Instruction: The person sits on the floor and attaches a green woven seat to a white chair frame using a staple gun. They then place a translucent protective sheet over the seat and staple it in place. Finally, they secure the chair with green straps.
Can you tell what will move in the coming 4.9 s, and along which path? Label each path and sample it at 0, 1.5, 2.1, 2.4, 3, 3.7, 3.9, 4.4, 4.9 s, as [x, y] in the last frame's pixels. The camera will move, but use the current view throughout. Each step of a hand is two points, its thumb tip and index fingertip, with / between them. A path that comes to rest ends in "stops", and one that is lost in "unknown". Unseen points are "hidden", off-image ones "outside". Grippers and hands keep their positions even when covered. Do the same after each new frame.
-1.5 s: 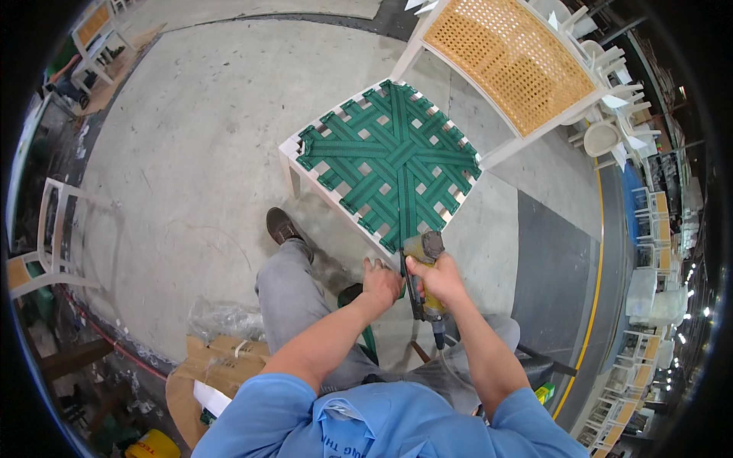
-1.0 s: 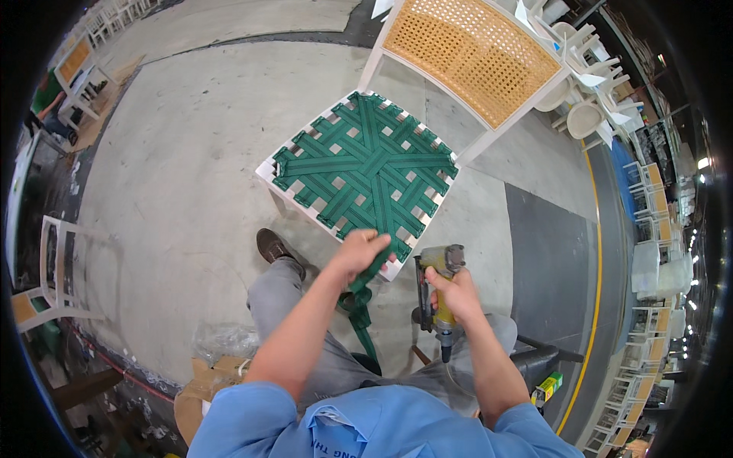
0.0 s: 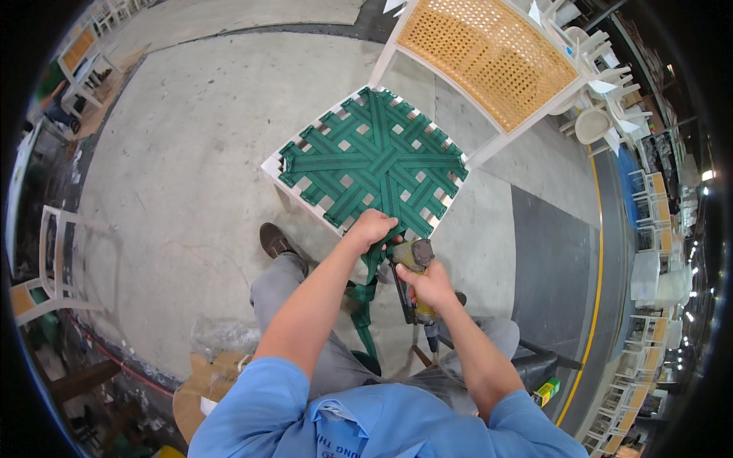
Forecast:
white chair with cane back and green woven seat: [399, 141] [399, 141] [399, 141] [399, 141] [399, 141] [399, 141] [399, 141] [405, 183] [417, 198]
yellow pneumatic staple gun: [415, 277] [548, 411] [543, 394] stops
red-handled scissors: hidden [511, 440] [517, 429] [519, 436] [511, 346] [456, 323] [475, 326] [563, 409] [517, 430]
green webbing strap: [363, 298] [386, 329] [386, 318] [390, 335] [395, 317] [397, 324] [401, 327] [392, 342] [392, 342]
left hand: [398, 222]/[398, 231] [372, 256]/[364, 262] [387, 264]/[380, 274] [389, 301]/[386, 314] [421, 273]/[415, 285] [414, 295]/[408, 308] [403, 321]/[399, 331] [331, 249]/[347, 255] [359, 286]/[374, 290]
right hand: [397, 269]/[407, 277] [549, 392]/[541, 391] [502, 422]/[505, 423] [495, 438]/[504, 433] [471, 346]/[482, 321] [435, 318]/[430, 302] [447, 309]/[451, 292] [542, 397]/[550, 400] [497, 434]/[509, 429]

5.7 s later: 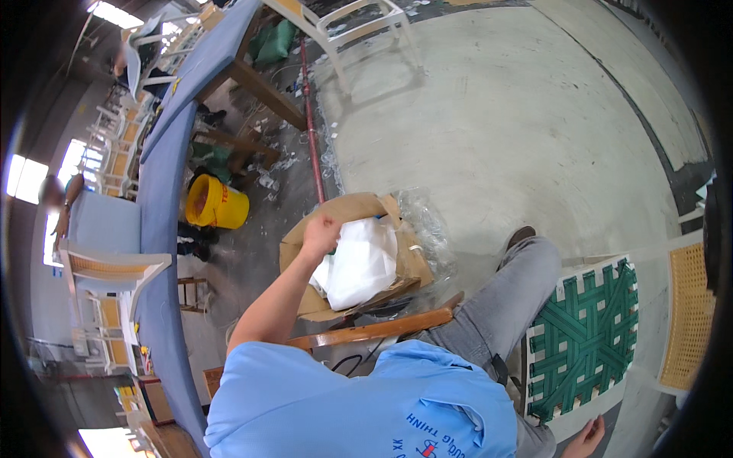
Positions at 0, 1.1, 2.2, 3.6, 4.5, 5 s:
translucent white fabric sheet: [360, 261] [342, 227] [564, 341] [593, 382] [583, 338] [590, 331]
left hand: [343, 222]/[339, 225] [336, 212]/[340, 205] [605, 334]/[612, 331] [621, 288]/[622, 274] [550, 350]/[572, 341] [561, 343]/[582, 335]
right hand: [593, 419]/[601, 416] [581, 368]/[583, 361] [593, 381]/[599, 371] [620, 424]/[619, 424] [575, 399]/[568, 399] [568, 390]/[566, 386]

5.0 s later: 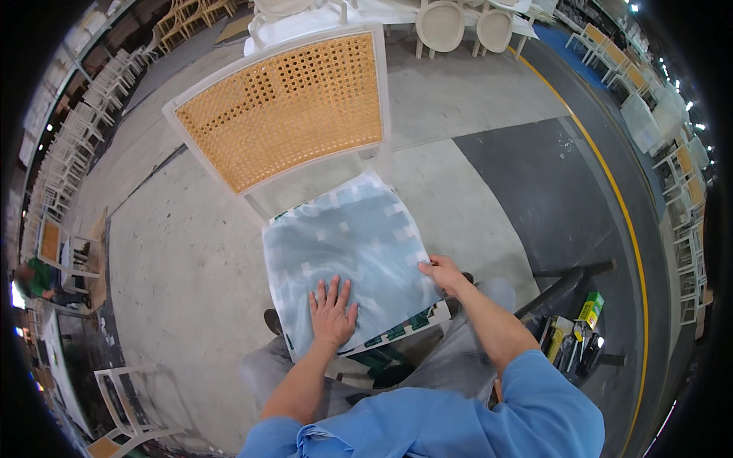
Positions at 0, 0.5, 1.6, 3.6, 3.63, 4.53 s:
white chair with cane back and green woven seat: [330, 223] [319, 205] [320, 212] stops
yellow pneumatic staple gun: [558, 338] [558, 338] [558, 338] [438, 293] [437, 292] [423, 245]
translucent white fabric sheet: [346, 263] [338, 244] [335, 255] [333, 262] [333, 262] [328, 257]
left hand: [355, 304]/[347, 279] [317, 290]/[305, 267] [352, 309]/[346, 285] [422, 313]/[424, 286] [423, 313]/[424, 285] [407, 259]/[404, 235]
right hand: [417, 263]/[415, 262] [411, 246]/[413, 249] [409, 275]/[422, 272] [456, 298]/[434, 280] [456, 298]/[434, 280] [443, 260]/[419, 242]

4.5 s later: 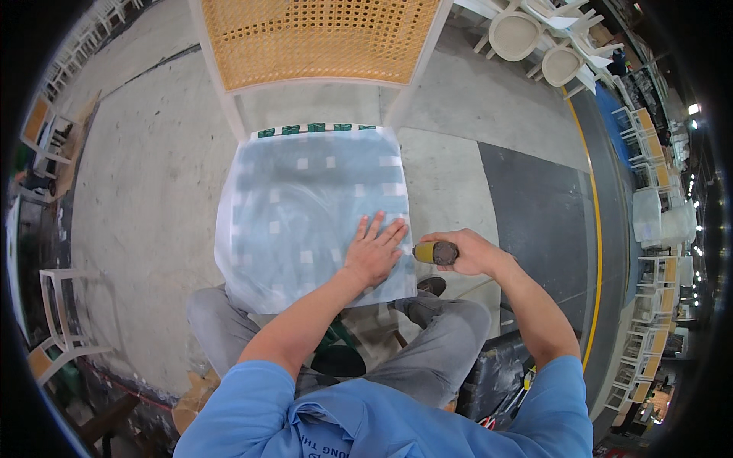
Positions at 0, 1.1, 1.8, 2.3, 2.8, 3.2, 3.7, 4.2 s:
white chair with cane back and green woven seat: [317, 163] [317, 163] [317, 163] [317, 163] [317, 163] [317, 163] [330, 156] [326, 151]
yellow pneumatic staple gun: [436, 253] [423, 182] [431, 155] [419, 144] [420, 134] [427, 134] [512, 309] [507, 387]
translucent white fabric sheet: [315, 218] hidden hidden [317, 214] [319, 211] [321, 211] [323, 211] [329, 207]
right hand: [440, 269]/[422, 241] [430, 205]/[412, 178] [435, 181]/[420, 154] [423, 169]/[413, 148] [414, 152]/[414, 142] [418, 149]/[421, 142] [501, 292]/[502, 274] [503, 357]/[507, 337]

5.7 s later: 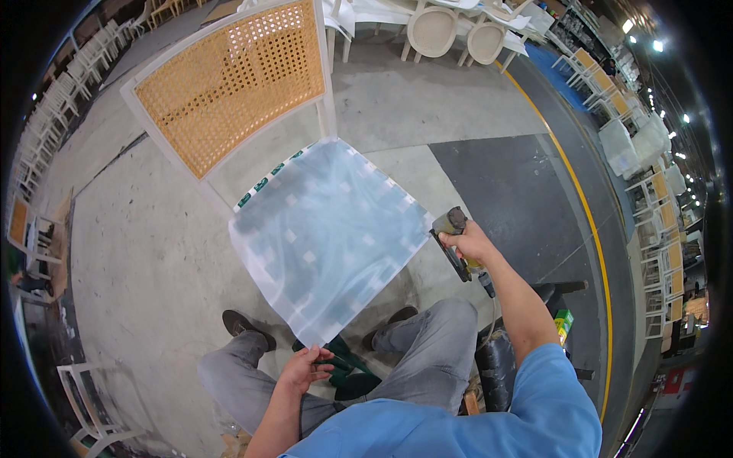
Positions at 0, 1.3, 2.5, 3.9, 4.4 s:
white chair with cane back and green woven seat: [300, 200] [300, 200] [302, 196] [264, 240] [264, 240]
yellow pneumatic staple gun: [456, 240] [401, 292] [525, 353] stops
translucent white fabric sheet: [326, 238] [326, 240] [322, 233] [312, 245] [318, 243]
left hand: [317, 345]/[326, 353] [320, 345]/[329, 352] [265, 257]/[281, 261] [275, 321]/[267, 313] [247, 300]/[246, 300]
right hand: [438, 235]/[444, 239] [386, 293]/[395, 288] [531, 334]/[522, 338] [394, 275]/[397, 273] [396, 290]/[400, 290]

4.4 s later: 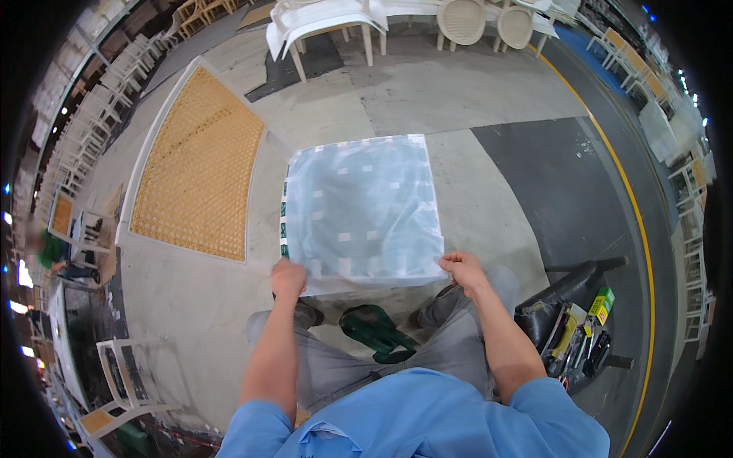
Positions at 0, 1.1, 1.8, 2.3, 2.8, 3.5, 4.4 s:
translucent white fabric sheet: [363, 213] [356, 198] [366, 208] stops
left hand: [294, 268]/[293, 269] [280, 239]/[271, 238] [305, 274]/[289, 247] [423, 271]/[424, 262] [423, 270]/[423, 264] [427, 275]/[430, 270] [429, 277]/[433, 269]
right hand: [438, 259]/[441, 260] [444, 232]/[447, 236] [438, 266]/[446, 260] [432, 266]/[438, 255] [440, 271]/[438, 260] [442, 271]/[439, 270] [445, 272]/[443, 265]

